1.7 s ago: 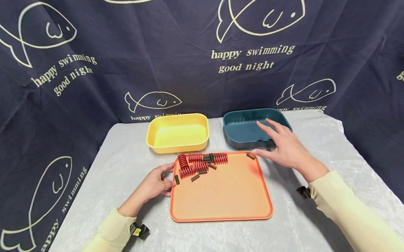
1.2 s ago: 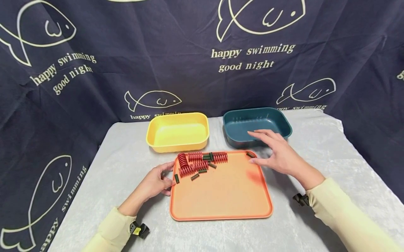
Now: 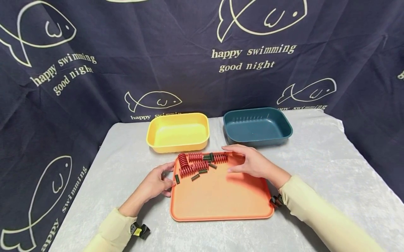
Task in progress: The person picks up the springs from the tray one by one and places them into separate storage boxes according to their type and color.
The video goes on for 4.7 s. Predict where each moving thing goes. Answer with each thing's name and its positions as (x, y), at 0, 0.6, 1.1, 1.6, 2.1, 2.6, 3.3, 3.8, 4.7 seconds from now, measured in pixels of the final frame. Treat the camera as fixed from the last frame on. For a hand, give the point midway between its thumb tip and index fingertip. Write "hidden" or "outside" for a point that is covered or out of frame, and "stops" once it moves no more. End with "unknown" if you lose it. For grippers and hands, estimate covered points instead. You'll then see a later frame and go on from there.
red coil spring: (221, 158) (221, 158) (221, 158) (221, 159) (222, 153) (213, 136) (192, 123) (182, 127) (185, 140)
right hand: (229, 161) (225, 160) (223, 160) (224, 159) (226, 154) (217, 137) (195, 123) (186, 126) (189, 138)

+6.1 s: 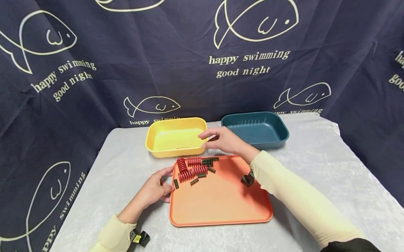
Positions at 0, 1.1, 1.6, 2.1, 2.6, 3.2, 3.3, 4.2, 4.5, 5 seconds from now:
red coil spring: (200, 169) (200, 169) (200, 170) (202, 168) (205, 158) (201, 137) (201, 134) (184, 136) (184, 139) (186, 144)
right hand: (204, 143) (204, 170) (203, 171) (205, 168) (209, 157) (206, 136) (204, 134) (189, 135) (188, 139) (187, 139)

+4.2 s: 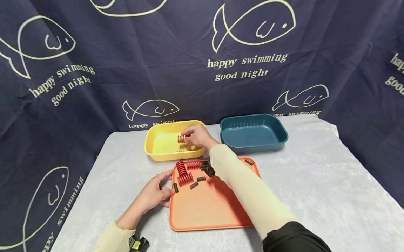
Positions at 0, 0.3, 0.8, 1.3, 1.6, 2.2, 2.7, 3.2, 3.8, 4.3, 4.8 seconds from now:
red coil spring: (184, 139) (183, 142) (186, 148) stops
red coil spring: (186, 179) (186, 179) (186, 179) (186, 179) (186, 179) (186, 179) (186, 179) (185, 178) (189, 169) (192, 152) (187, 140)
right hand: (188, 138) (187, 141) (186, 142) (191, 132) (198, 142) (195, 172) (190, 179) (191, 177) (195, 168) (198, 150) (194, 139)

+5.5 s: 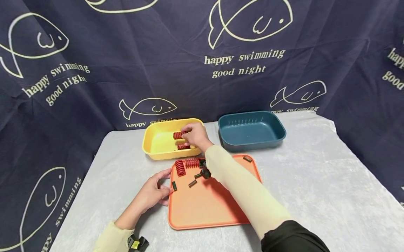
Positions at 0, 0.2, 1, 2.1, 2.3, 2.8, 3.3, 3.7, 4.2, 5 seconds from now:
red coil spring: (192, 163) (192, 163) (192, 163) (192, 163) (192, 163) (192, 163) (193, 163) (195, 160) (198, 152) (184, 130)
right hand: (185, 134) (184, 136) (185, 134) (199, 162) (200, 162) (199, 162) (198, 163) (201, 160) (204, 151) (190, 128)

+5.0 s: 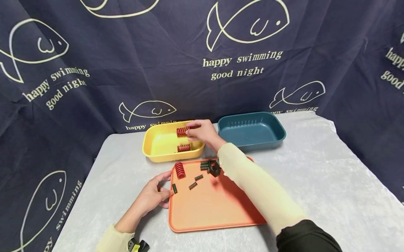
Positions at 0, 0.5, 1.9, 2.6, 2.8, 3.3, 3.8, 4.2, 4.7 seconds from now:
red coil spring: (184, 132) (183, 139) (187, 142) stops
red coil spring: (180, 170) (180, 170) (180, 170) (180, 170) (180, 170) (179, 170) (180, 171) (182, 169) (184, 157)
right hand: (189, 130) (186, 136) (191, 147) (185, 168) (183, 168) (181, 170) (181, 171) (183, 169) (186, 158)

